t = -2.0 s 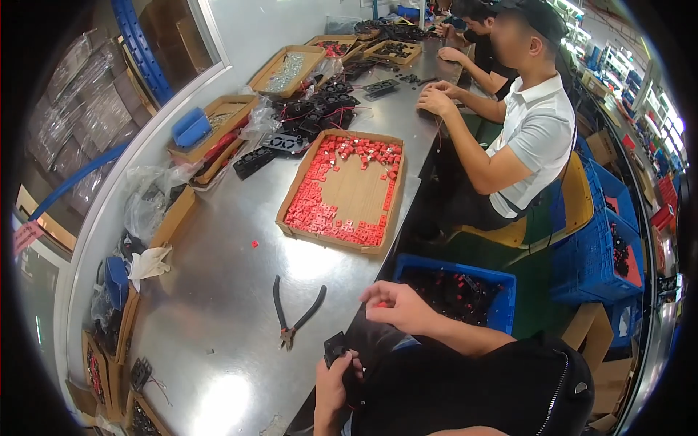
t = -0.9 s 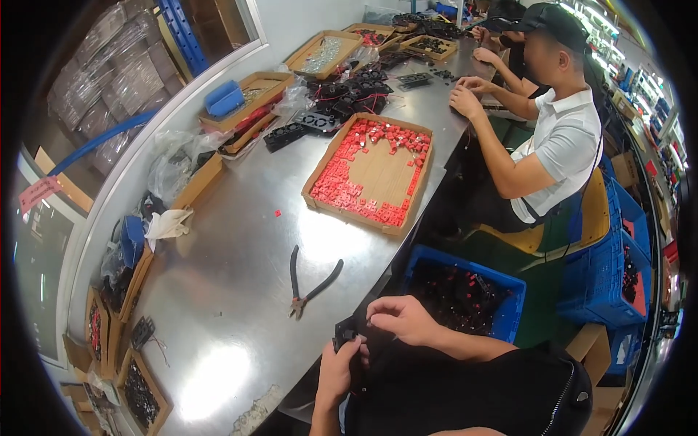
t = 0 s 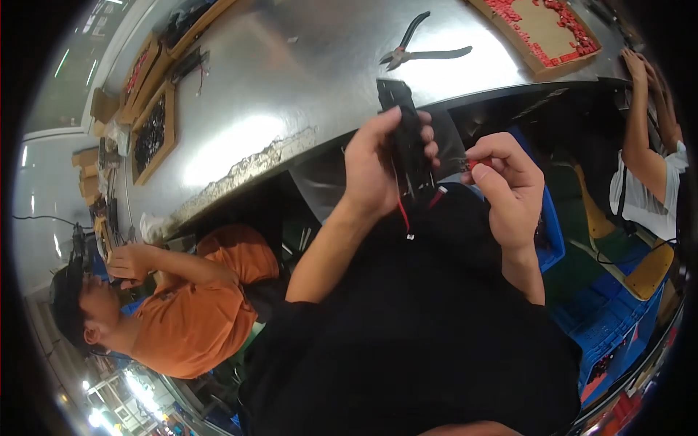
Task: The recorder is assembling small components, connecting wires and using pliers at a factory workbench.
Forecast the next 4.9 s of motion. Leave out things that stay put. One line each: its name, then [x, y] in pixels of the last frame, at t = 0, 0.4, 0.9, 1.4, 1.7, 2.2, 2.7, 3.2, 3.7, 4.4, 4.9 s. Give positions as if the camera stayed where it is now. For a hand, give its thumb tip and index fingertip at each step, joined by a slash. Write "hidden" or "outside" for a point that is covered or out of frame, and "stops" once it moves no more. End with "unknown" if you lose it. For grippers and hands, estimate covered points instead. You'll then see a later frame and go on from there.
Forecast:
black plastic speaker panel with wires: [407, 144] [408, 114] [447, 129] [473, 144] [471, 157] [410, 142] [386, 126] [360, 83] [365, 86] [372, 97] [363, 96]
small red switch: [476, 165] [470, 216] [497, 167] [493, 165] [482, 150] [464, 129] [448, 111] [430, 48] [378, 57] [384, 68] [378, 73]
left hand: [392, 111]/[427, 118] [408, 99]/[426, 108] [445, 158]/[450, 157] [459, 176]/[480, 125] [460, 171]/[460, 112] [411, 125]/[422, 128] [389, 107]/[413, 106] [356, 74]/[393, 57] [391, 91]/[395, 74] [393, 107]/[392, 81] [385, 103]/[386, 89]
right hand: [482, 166]/[476, 158] [453, 208]/[451, 203] [477, 148]/[478, 144] [470, 160]/[467, 163] [486, 143]/[484, 164] [434, 137]/[429, 126] [450, 112]/[443, 100] [439, 57]/[435, 36] [386, 67]/[386, 49] [390, 64]/[388, 60] [384, 79]/[384, 63]

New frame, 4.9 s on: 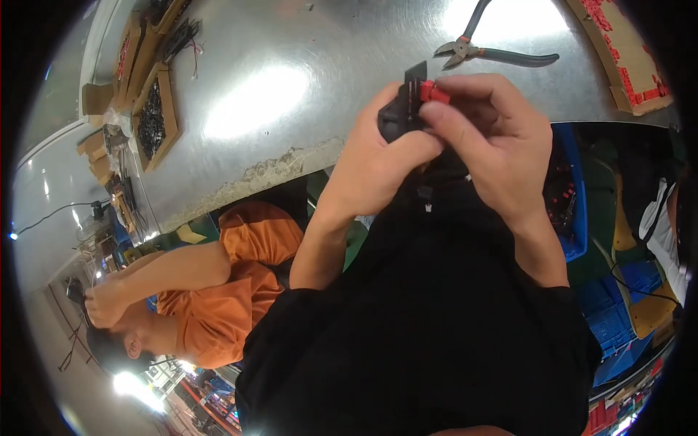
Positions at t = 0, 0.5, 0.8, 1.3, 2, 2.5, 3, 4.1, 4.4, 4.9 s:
black plastic speaker panel with wires: [408, 118] [400, 132] [388, 130] [399, 125] [400, 116] [404, 114] [290, 64] outside [200, 31] [203, 33]
small red switch: [432, 94] [426, 105] [406, 100] [397, 100] [405, 98] hidden hidden hidden [202, 24] [205, 26]
small red switch: hidden hidden hidden hidden hidden hidden hidden hidden outside [212, 9]
left hand: [437, 139]/[438, 107] [422, 156]/[432, 127] [410, 151]/[413, 121] [409, 142]/[378, 117] [404, 143]/[384, 111] [396, 131]/[386, 101] [299, 72]/[288, 58] outside [207, 31]/[199, 29] [209, 32]/[205, 33]
right hand: [440, 107]/[442, 77] [437, 113]/[435, 93] [424, 112]/[426, 92] [420, 115]/[430, 77] [452, 131]/[454, 91] [430, 120]/[417, 72] [315, 47]/[301, 29] outside outside [202, 11]/[205, 8]

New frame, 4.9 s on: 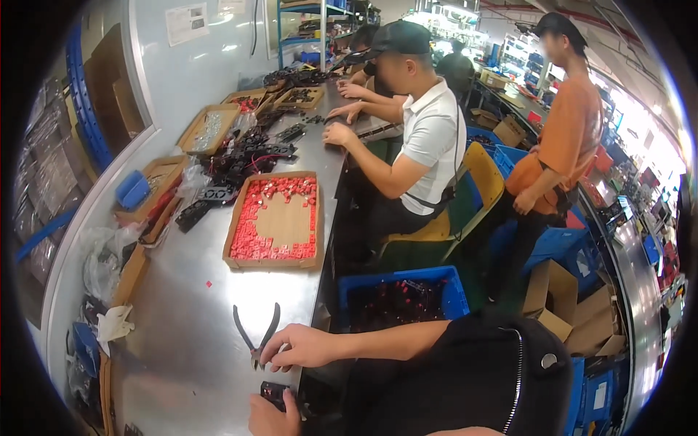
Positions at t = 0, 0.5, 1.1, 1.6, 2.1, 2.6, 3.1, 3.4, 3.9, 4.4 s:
black plastic speaker panel with wires: [274, 400] [285, 412] stops
small red switch: [267, 392] [274, 390] [284, 387] [283, 386] hidden hidden hidden hidden hidden hidden
small red switch: [274, 361] [289, 380] [294, 376] [286, 377] [281, 387] stops
black-handled cutting pliers: [256, 342] [256, 342] [256, 342] [256, 342] [256, 342] [256, 342] [262, 327] [264, 338] [262, 383] [273, 371]
left hand: [289, 391]/[269, 403] [297, 400]/[275, 409] [310, 390]/[280, 402] [309, 390]/[279, 401] [308, 389]/[279, 398] [306, 390]/[280, 400] [306, 389]/[279, 401] stops
right hand: [276, 363]/[267, 363] [295, 380]/[288, 375] [300, 374]/[287, 368] [290, 374]/[279, 374] [285, 378]/[270, 379] [290, 370]/[277, 370] [221, 330]/[235, 304] [220, 289]/[220, 305] [240, 322]/[240, 360] [270, 303]/[235, 336]

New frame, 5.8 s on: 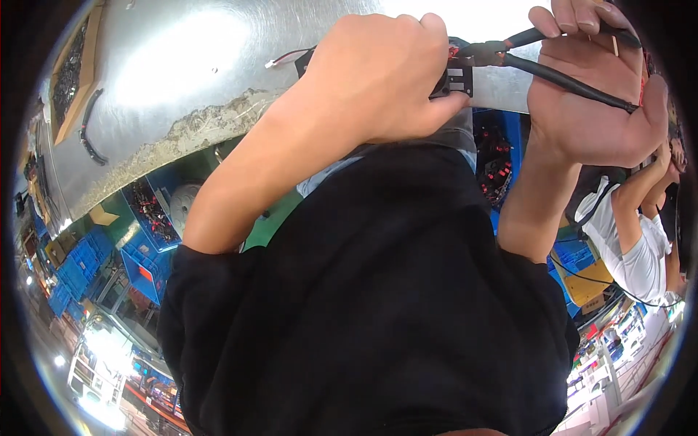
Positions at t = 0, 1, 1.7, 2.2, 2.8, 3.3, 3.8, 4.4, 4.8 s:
black plastic speaker panel with wires: [387, 71] [390, 71] [388, 67] [387, 65] [391, 69] [390, 69] [391, 68] [404, 69] [398, 72]
black-handled cutting pliers: [515, 52] [512, 60] [517, 52] [531, 42] [498, 43] [493, 46] [500, 58] [585, 59] [533, 36]
left hand: [454, 94]/[410, 53] [463, 91]/[416, 49] [542, 66]/[544, 32] [448, 99]/[404, 52] [453, 97]/[409, 52] [453, 99]/[416, 55] [469, 95]/[467, 62] [454, 108]/[437, 68] [451, 103]/[444, 50]
right hand: [654, 111]/[589, 20] [651, 110]/[559, 15] [525, 20]/[493, 35] unknown

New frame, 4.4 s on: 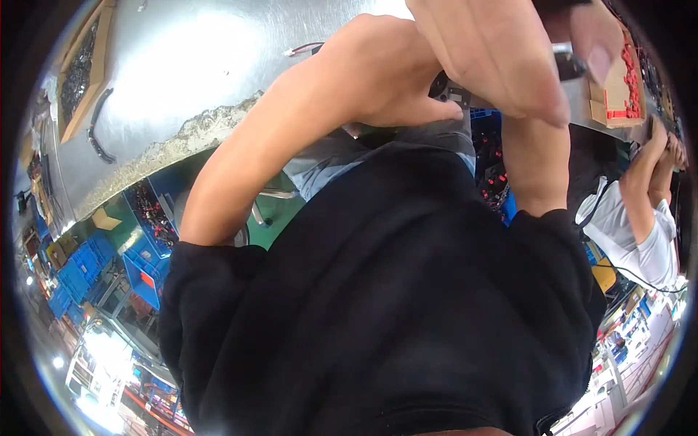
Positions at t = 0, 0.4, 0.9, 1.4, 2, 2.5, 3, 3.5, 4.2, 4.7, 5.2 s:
black-handled cutting pliers: [562, 49] [479, 22] [505, 39] [503, 42] [503, 71] [517, 49] [503, 53] [530, 59] [508, 63] [500, 51] [498, 34]
left hand: [451, 110]/[434, 73] [449, 106]/[440, 56] [450, 102]/[411, 55] [452, 101]/[413, 57] [451, 102]/[416, 59] [450, 97]/[413, 57] [457, 95]/[415, 55] [455, 96]/[414, 57] [459, 95]/[421, 56] stops

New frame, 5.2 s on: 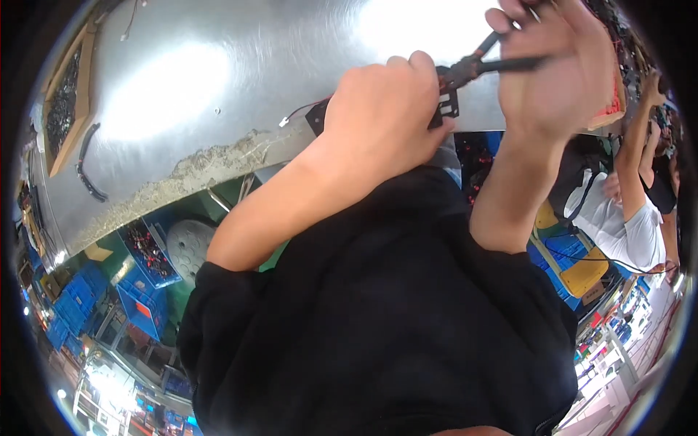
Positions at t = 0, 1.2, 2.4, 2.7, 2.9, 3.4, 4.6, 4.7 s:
black plastic speaker panel with wires: [386, 107] [520, 183] hidden hidden hidden hidden hidden hidden
black-handled cutting pliers: [487, 59] [517, 39] stops
black plastic speaker panel with wires: hidden hidden hidden hidden [531, 3] [431, 45] [452, 86] [453, 85]
left hand: [451, 121]/[414, 84] [512, 182]/[521, 162] [429, 94]/[425, 80] [528, 36]/outside [567, 65]/outside [458, 78]/[429, 7] [469, 132]/[483, 70] [466, 136]/[472, 85]
right hand: [593, 25]/outside [537, 212]/[538, 200] unknown

